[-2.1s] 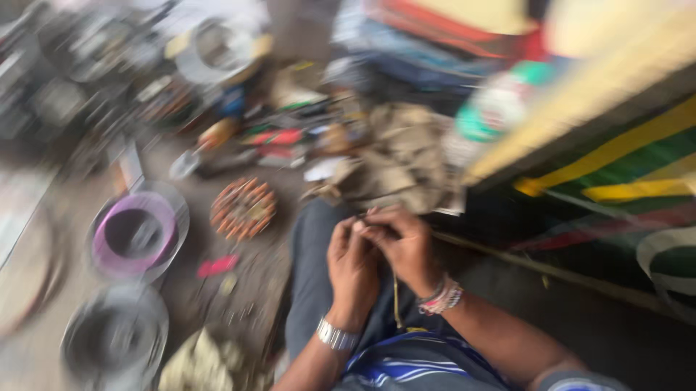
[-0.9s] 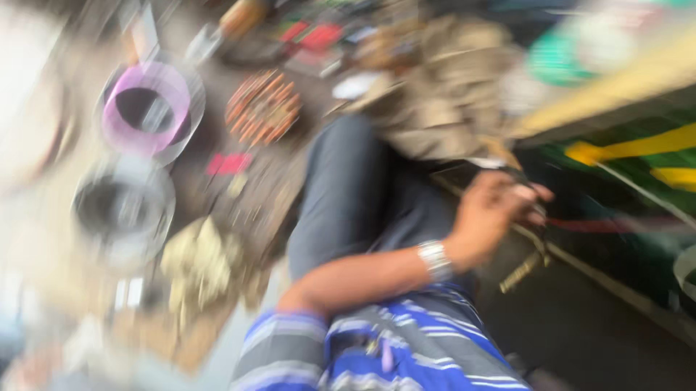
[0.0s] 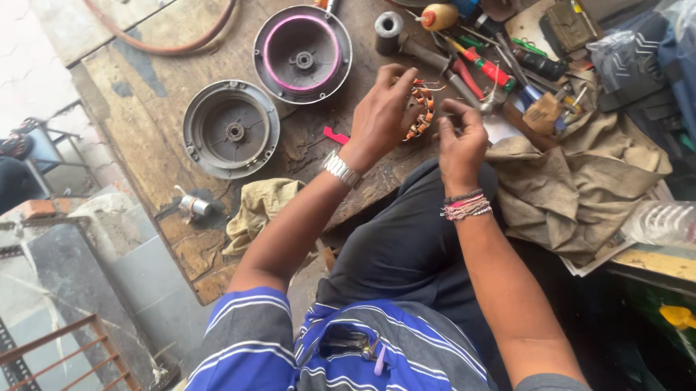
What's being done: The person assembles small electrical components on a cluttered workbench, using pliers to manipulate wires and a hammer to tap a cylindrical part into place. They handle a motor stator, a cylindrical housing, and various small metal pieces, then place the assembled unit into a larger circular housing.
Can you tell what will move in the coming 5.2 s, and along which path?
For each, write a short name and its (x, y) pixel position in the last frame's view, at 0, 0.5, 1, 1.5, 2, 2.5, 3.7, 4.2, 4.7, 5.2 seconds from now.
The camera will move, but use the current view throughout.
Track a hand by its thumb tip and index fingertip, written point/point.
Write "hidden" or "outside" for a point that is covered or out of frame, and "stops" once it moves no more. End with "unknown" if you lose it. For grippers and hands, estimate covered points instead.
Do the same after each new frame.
copper-wound stator with shaft: (418, 111) (407, 114) (398, 115) (398, 111) (400, 114) (409, 107) (434, 105) (438, 103) (416, 133) (411, 134)
gold motor housing cover: (231, 129) (231, 129) (231, 129) (231, 129) (231, 129) (231, 129) (231, 129) (206, 97) (335, 61) (361, 68)
left hand: (416, 101)/(412, 81) (418, 80)/(416, 75) (403, 87)/(401, 78) (394, 73)/(387, 77) (395, 81)/(389, 91) (413, 97)/(397, 74) (259, 145)/(274, 149) (236, 132)/(227, 131) (327, 124)/(294, 93) (348, 135)/(324, 101)
right hand: (443, 112)/(446, 96) (406, 90)/(418, 60) (408, 86)/(410, 81) (403, 92)/(408, 85) (402, 94)/(405, 85) (469, 64)/(471, 53) (480, 90)/(436, 92) (468, 98)/(449, 79) (378, 166)/(437, 95) (372, 166)/(429, 100)

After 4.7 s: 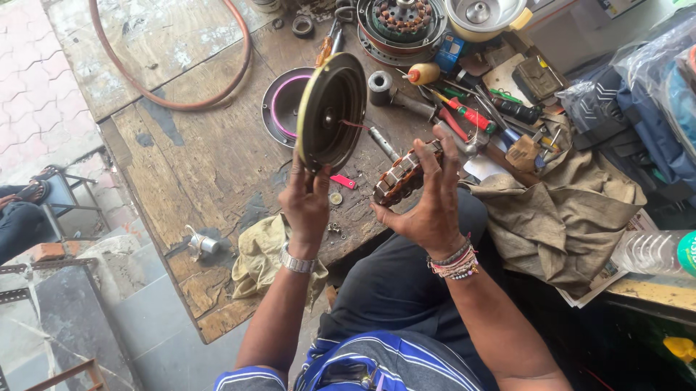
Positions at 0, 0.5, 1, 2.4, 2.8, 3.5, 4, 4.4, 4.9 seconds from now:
copper-wound stator with shaft: (405, 174) (400, 175) (409, 170) (384, 170) (384, 170) (364, 147) (387, 149) stops
gold motor housing cover: (332, 113) (355, 119) (372, 138) (385, 153) (384, 153) (368, 163) (385, 157) stops
left hand: (326, 167)/(296, 142) (345, 176)/(323, 148) (344, 184)/(332, 149) (375, 174)/(344, 152) (376, 173)/(344, 147) (337, 171)/(348, 158) (368, 166)/(360, 142) (368, 167)/(338, 134) (364, 166)/(332, 133)
right hand: (373, 204)/(421, 141) (367, 205)/(413, 146) (384, 211)/(425, 122) (393, 172)/(419, 146) (394, 171)/(420, 145) (398, 184)/(419, 150) (414, 163)/(426, 138) (406, 164)/(415, 138) (404, 160)/(424, 134)

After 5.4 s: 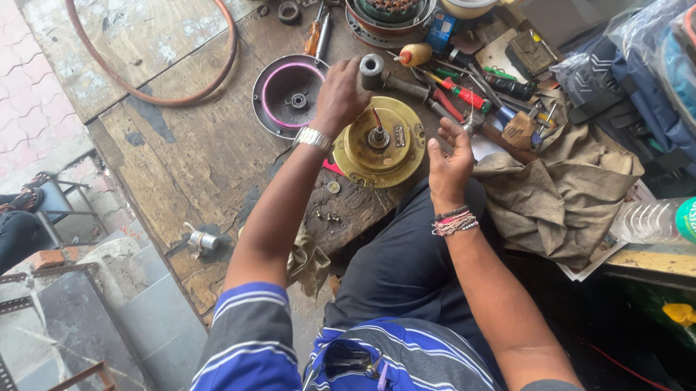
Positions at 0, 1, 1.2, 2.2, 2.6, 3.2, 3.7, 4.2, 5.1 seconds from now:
hollow steel cylinder: (372, 72) (350, 128) (360, 127) (378, 130) (369, 128) (372, 136) (372, 136) (372, 137) (381, 132)
wooden-handled ball-peen hammer: (495, 137) (495, 137) (495, 137) (495, 137) (495, 137) (505, 125) (514, 114) (534, 28) (443, 140)
left hand: (376, 87)/(361, 43) (350, 131)/(319, 112) (354, 129)/(327, 117) (385, 145)/(370, 100) (384, 141)/(367, 110) (388, 150)/(372, 120) (388, 151)/(371, 121) (384, 150)/(368, 121) (390, 148)/(379, 117)
right hand: (428, 129)/(443, 105) (385, 114)/(387, 110) (378, 118)/(380, 113) (433, 121)/(433, 111) (526, 164)/(539, 152) (481, 135)/(489, 123) (489, 109)/(493, 103) (501, 74)/(515, 61) (451, 171)/(460, 157)

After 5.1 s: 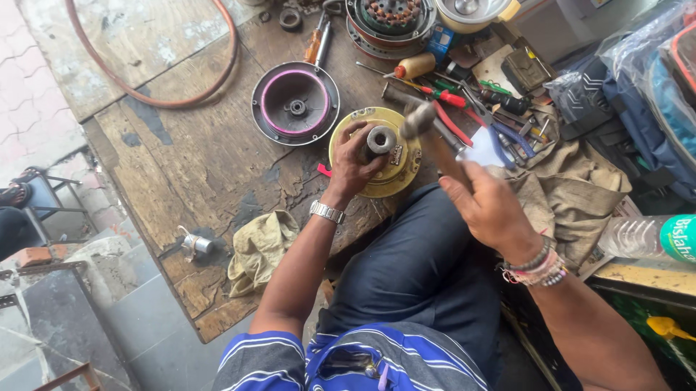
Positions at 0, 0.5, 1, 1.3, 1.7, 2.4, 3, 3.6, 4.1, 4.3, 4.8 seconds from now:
wooden-handled ball-peen hammer: (440, 152) (451, 146) (418, 171) (403, 191) (407, 188) (411, 185) (436, 179) (528, 210) (481, 195) (442, 173) (468, 171)
right hand: (447, 183)/(456, 169) (460, 190)/(467, 179) (437, 204)/(448, 178) (412, 206)/(427, 192) (414, 208)/(429, 195) (422, 209)/(439, 195) (440, 198)/(450, 197) (474, 222)/(470, 199) (443, 207)/(452, 200) (449, 208)/(460, 205) (464, 199)/(466, 189)

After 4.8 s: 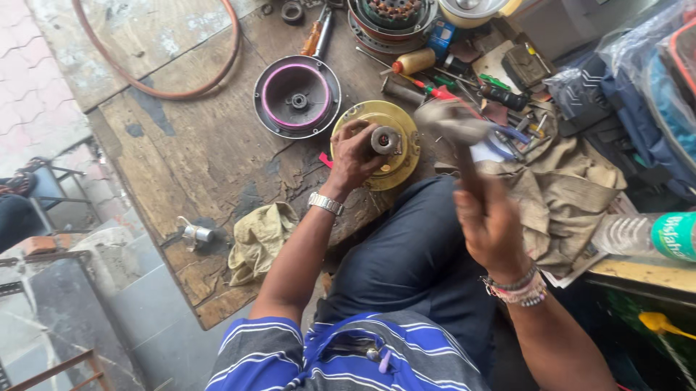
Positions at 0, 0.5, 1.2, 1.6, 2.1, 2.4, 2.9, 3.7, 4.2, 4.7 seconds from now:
copper-wound stator with shaft: hidden hidden hidden hidden hidden hidden hidden (377, 142) (373, 139) (389, 155)
hollow steel cylinder: (383, 141) (383, 139) (385, 138) (383, 135) (383, 137) (382, 137) (381, 130) (297, 149) (251, 159) (251, 159)
wooden-handled ball-peen hammer: (464, 161) (432, 170) (558, 220) (450, 175) (458, 161) (416, 174) (463, 168) (492, 125) stops
left hand: (389, 159)/(382, 124) (389, 160)/(383, 124) (395, 157)/(384, 123) (392, 153)/(383, 119) (393, 156)/(383, 120) (389, 155)/(384, 119) (396, 146)/(380, 110) (292, 150)/(255, 127) (393, 140)/(340, 108) (361, 127)/(382, 127)
right hand: (462, 192)/(465, 182) (434, 194)/(441, 193) (501, 240)/(500, 207) (448, 208)/(453, 195) (460, 200)/(464, 193) (420, 195)/(438, 191) (464, 187)/(477, 180) (419, 157)/(421, 142) (418, 160)/(420, 152) (449, 145)/(452, 138)

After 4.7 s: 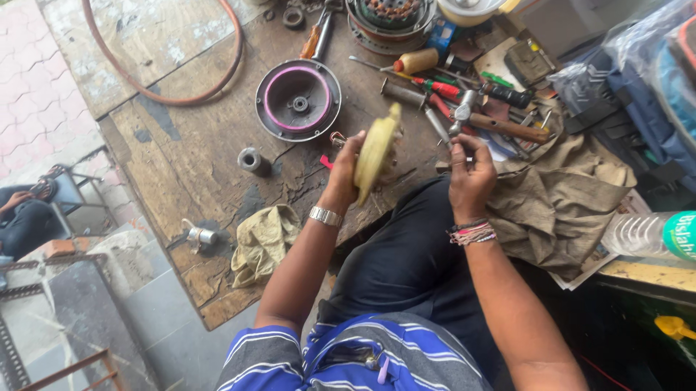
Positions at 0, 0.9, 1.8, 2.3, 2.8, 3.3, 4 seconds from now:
copper-wound stator with shaft: (390, 155) (385, 166) (319, 202) (320, 196) (331, 185) (334, 173) (361, 163)
gold motor housing cover: (375, 154) (368, 164) (306, 202) (309, 197) (318, 186) (322, 177) (356, 164)
pink plastic ring: (297, 99) (297, 99) (296, 96) (364, 124) (371, 124) (389, 118) (361, 163)
grey round motor housing cover: (298, 101) (298, 101) (288, 92) (346, 113) (373, 121) stops
left hand: (362, 128)/(384, 128) (346, 144)/(383, 149) (293, 183)/(324, 173) (297, 182)/(332, 172) (305, 174)/(342, 163) (306, 161)/(352, 150) (334, 152)/(368, 136)
right hand: (452, 145)/(455, 138) (413, 160)/(414, 196) (312, 140)/(299, 111) (376, 119)/(393, 105) (390, 104)/(402, 93) (394, 140)/(394, 124) (377, 219)/(366, 201)

